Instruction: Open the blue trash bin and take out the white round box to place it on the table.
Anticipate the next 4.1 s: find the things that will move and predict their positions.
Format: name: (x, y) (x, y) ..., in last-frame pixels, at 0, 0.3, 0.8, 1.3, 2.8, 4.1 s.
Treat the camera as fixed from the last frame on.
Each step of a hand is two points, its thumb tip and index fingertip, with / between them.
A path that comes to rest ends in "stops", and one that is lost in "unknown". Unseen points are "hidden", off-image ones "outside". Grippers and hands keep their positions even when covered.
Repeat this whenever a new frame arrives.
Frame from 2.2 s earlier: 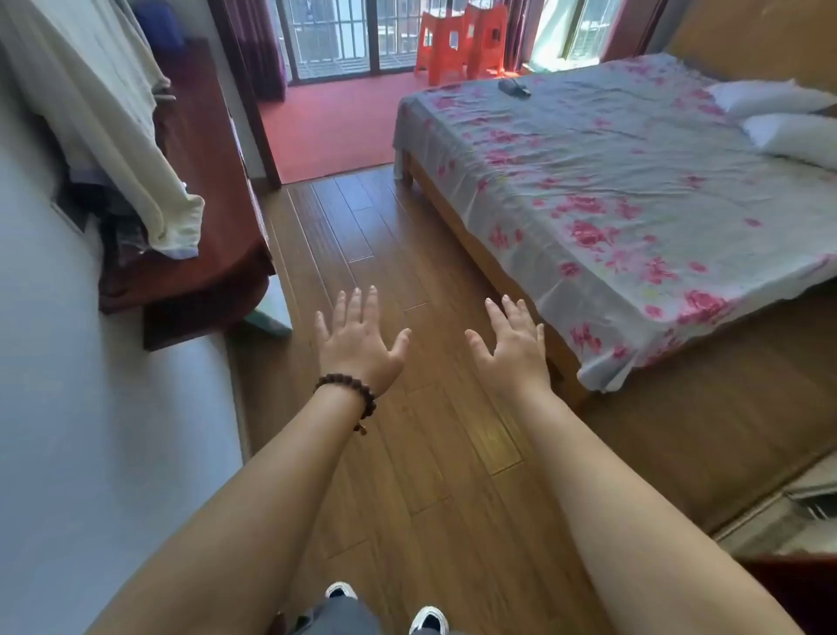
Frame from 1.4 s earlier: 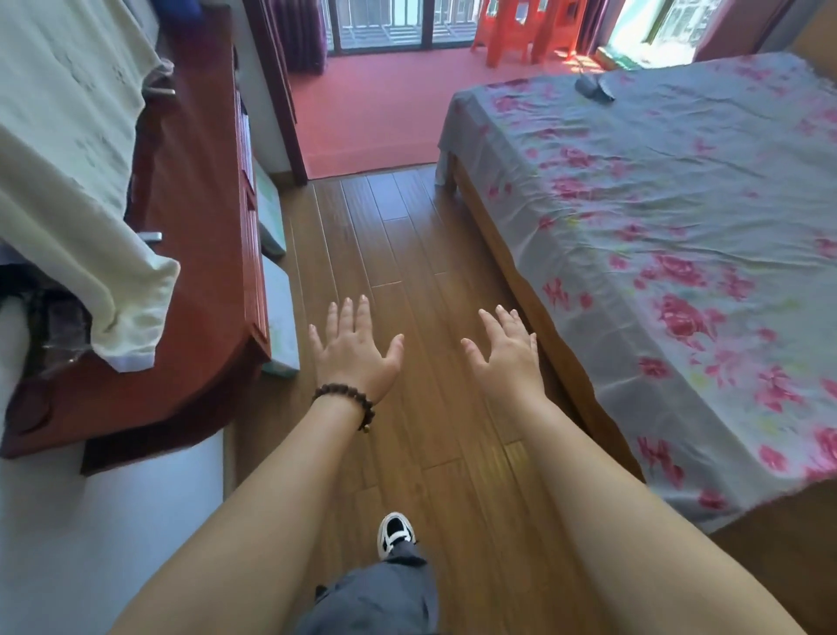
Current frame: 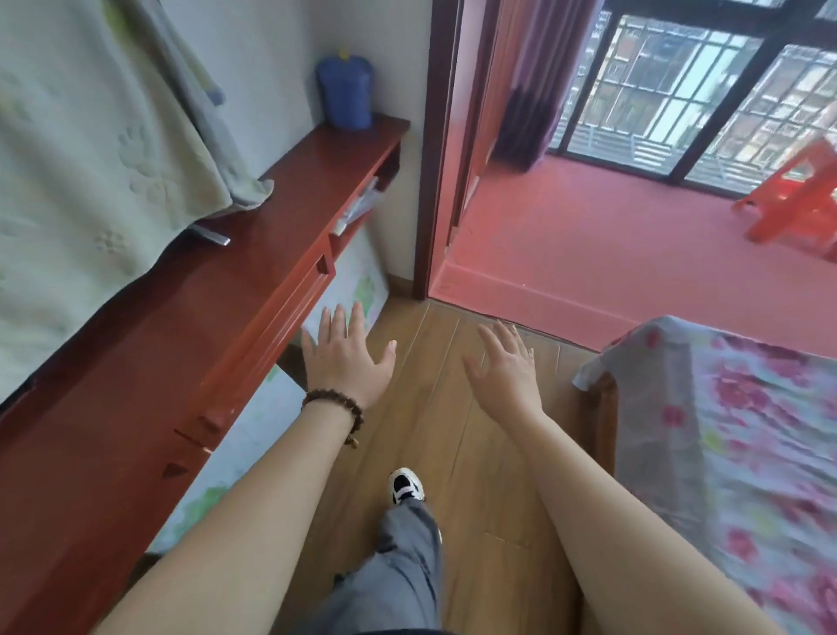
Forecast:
blue bin lid with yellow knob: (344, 62) (344, 62) (344, 62) (344, 62) (334, 133) (336, 145)
white round box: hidden hidden hidden hidden (352, 74) (357, 96)
left hand: (388, 339)/(353, 300) (379, 221)/(346, 195) (361, 135)/(331, 120) (359, 71)/(336, 62) (333, 126)/(327, 128) (352, 92)/(350, 92)
right hand: (467, 354)/(482, 323) (444, 219)/(453, 202) (402, 131)/(403, 118) (382, 78)/(379, 67) (366, 72)/(367, 58) (365, 72)/(365, 58)

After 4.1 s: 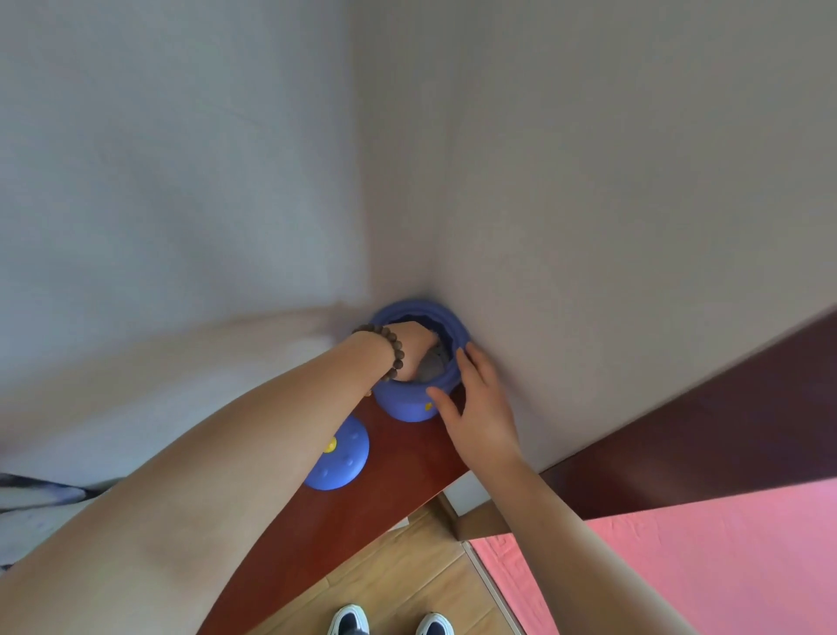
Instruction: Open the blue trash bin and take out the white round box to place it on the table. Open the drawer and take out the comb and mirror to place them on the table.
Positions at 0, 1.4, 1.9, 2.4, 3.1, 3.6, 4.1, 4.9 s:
blue bin lid with yellow knob: (336, 453) (336, 453) (336, 453) (336, 453) (336, 453) (338, 449) (350, 391) (426, 343)
white round box: (433, 363) outside outside outside stops
left hand: (417, 369)/(424, 352) outside outside outside (241, 545)/(233, 517) (334, 448)/(325, 432) (335, 387)/(329, 375) (419, 332)/(414, 327)
right hand: (432, 383)/(459, 340) outside/(89, 553) outside outside (318, 567)/(355, 511) (436, 419)/(455, 372) (426, 392)/(470, 344) (429, 392)/(467, 344)

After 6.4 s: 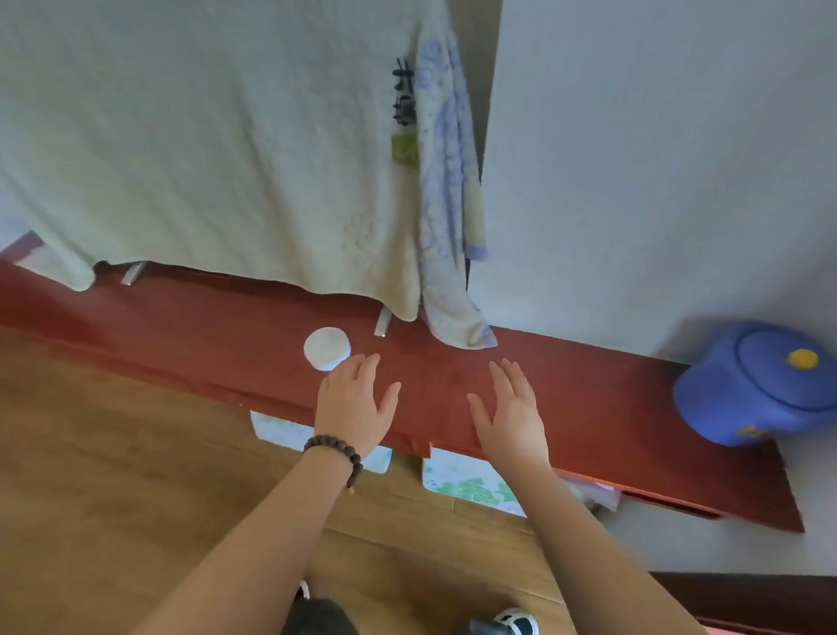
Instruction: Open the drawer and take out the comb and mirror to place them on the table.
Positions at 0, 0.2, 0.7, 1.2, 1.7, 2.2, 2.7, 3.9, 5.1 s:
red wooden drawer: hidden hidden (271, 416) (309, 422) (308, 430) (255, 523) (221, 559) stops
yellow hand mirror: hidden hidden hidden hidden hidden (170, 475) (170, 475) (252, 471) (253, 323)
cream comb: hidden hidden hidden hidden hidden (247, 490) (247, 490) (290, 487) (290, 346)
left hand: (395, 384)/(376, 360) (302, 398)/(290, 375) (223, 420)/(226, 406) (218, 387)/(265, 412) (211, 406)/(257, 425) (150, 495)/(210, 509) (131, 534)/(189, 553) (232, 480)/(222, 471) (246, 348)/(240, 349)
right hand: (474, 391)/(494, 359) (381, 402)/(406, 374) (303, 440)/(330, 421) (397, 431)/(371, 436) (388, 446)/(368, 447) (356, 549)/(341, 543) (333, 584)/(319, 586) (293, 489)/(297, 481) (299, 339)/(305, 337)

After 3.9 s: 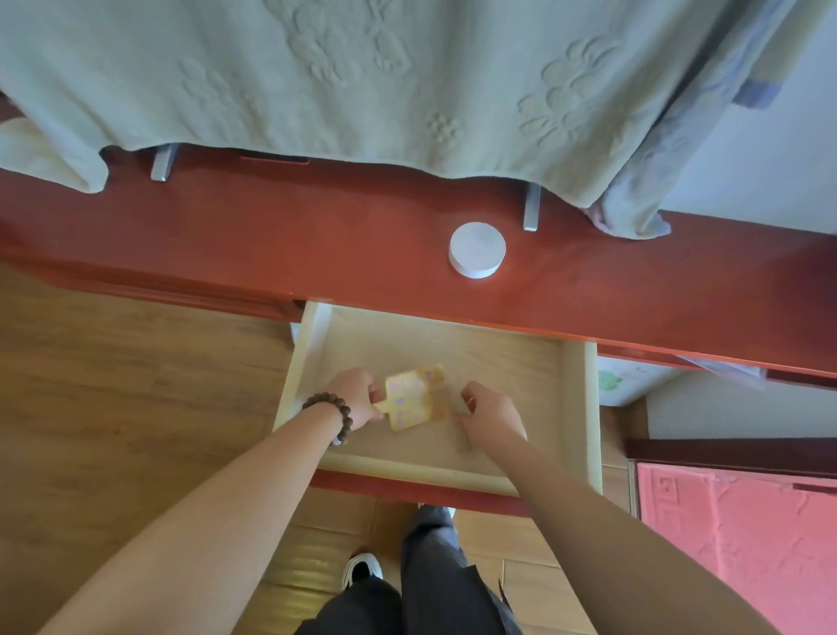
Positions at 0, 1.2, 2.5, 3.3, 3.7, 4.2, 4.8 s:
red wooden drawer: (432, 495) (432, 495) (432, 495) (431, 464) (437, 414) (446, 353) (444, 338)
yellow hand mirror: (409, 399) (376, 224) (401, 230) stops
cream comb: (456, 411) (429, 252) (442, 253) stops
left hand: (383, 411)/(371, 403) (376, 257)/(370, 259) (374, 474)/(319, 406) (375, 467)/(262, 458) (379, 415)/(278, 400) (392, 348)/(297, 337) (386, 320)/(304, 305)
right hand: (462, 413)/(462, 404) (444, 240)/(444, 238) (444, 474)/(509, 434) (459, 478)/(568, 499) (465, 423)/(568, 443) (471, 354)/(567, 375) (481, 325)/(562, 343)

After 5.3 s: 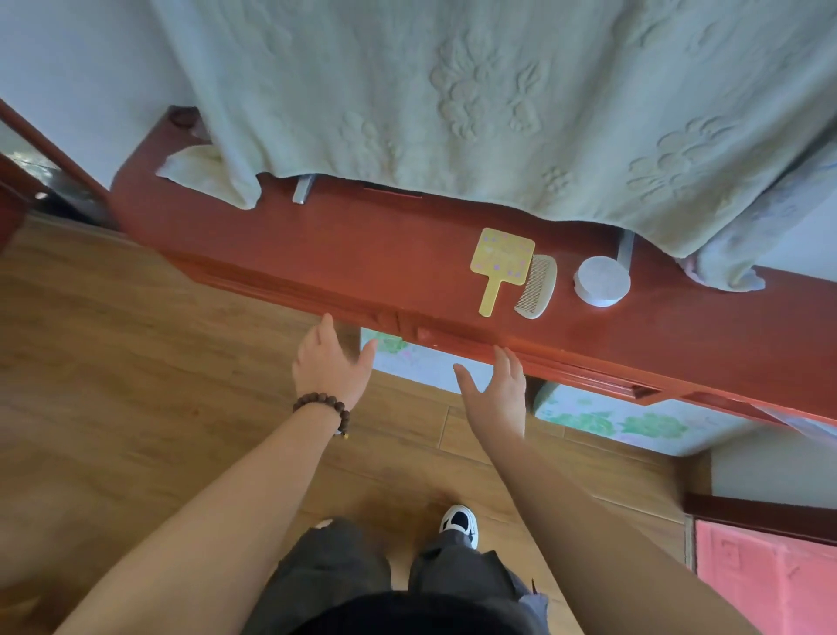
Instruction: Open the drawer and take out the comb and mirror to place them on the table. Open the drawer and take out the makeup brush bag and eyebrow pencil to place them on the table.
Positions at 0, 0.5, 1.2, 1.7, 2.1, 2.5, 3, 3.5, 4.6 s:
red wooden drawer: (288, 296) (288, 296) (288, 296) (290, 300) (270, 348) (249, 391) (243, 407) (243, 424) (243, 424)
dark brown eyebrow pencil: hidden hidden hidden hidden (316, 330) (316, 330) (316, 330) (316, 330) (294, 349)
left hand: (371, 337)/(324, 313) (240, 310)/(219, 287) (210, 270)/(235, 288) (199, 274)/(240, 296) (166, 320)/(216, 341) (135, 366)/(190, 380) (127, 386)/(182, 398) (172, 355)/(185, 358) (244, 327)/(246, 299)
right hand: (461, 361)/(499, 343) (309, 327)/(352, 317) (347, 318)/(343, 325) (367, 309)/(347, 316) (348, 367)/(338, 374) (329, 416)/(320, 418) (316, 432)/(310, 433) (232, 393)/(230, 399) (281, 343)/(287, 343)

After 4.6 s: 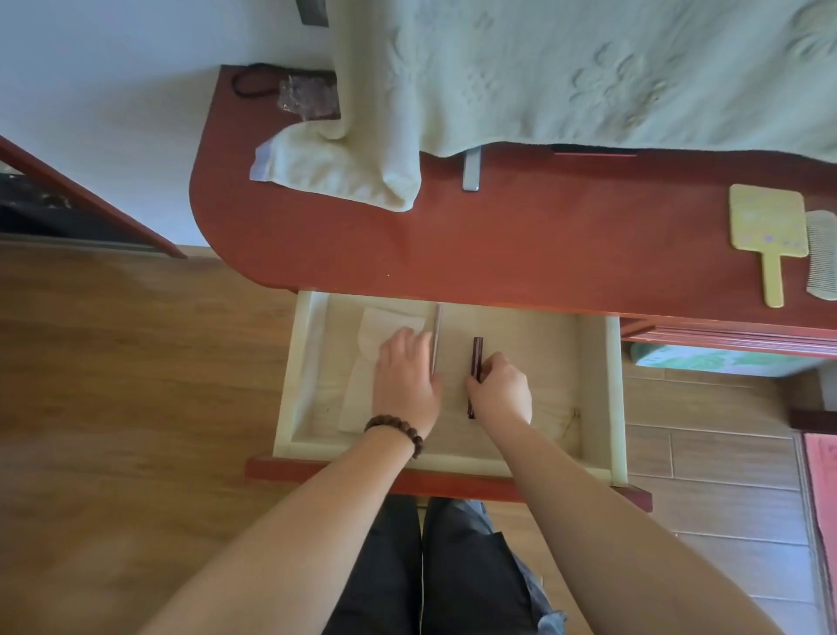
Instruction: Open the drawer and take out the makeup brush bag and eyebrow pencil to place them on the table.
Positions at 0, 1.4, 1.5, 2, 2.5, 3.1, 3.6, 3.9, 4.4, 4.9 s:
thin pale eyebrow pencil: (435, 340) (585, 255) (612, 236) (627, 224) (638, 231) stops
dark brown eyebrow pencil: (475, 376) (648, 283) (673, 258) (683, 234) stops
translucent white makeup brush bag: (370, 368) (370, 368) (370, 368) (370, 368) (370, 368) (370, 368) (377, 380) (388, 373) (500, 273) (531, 218)
left hand: (434, 370)/(424, 332) (591, 271)/(582, 250) (621, 247)/(611, 228) (636, 237)/(619, 225) (641, 239)/(614, 226) (392, 352)/(363, 344) (366, 384)/(355, 364) (364, 378)/(358, 369) (479, 282)/(473, 255) (508, 250)/(502, 218)
right hand: (477, 378)/(483, 376) (650, 279)/(657, 273) (679, 252)/(685, 247) (690, 231)/(697, 224) (695, 233)/(714, 231) (486, 368)/(489, 353) (387, 386)/(407, 375) (393, 391)/(407, 382) (519, 289)/(534, 273) (551, 242)/(558, 214)

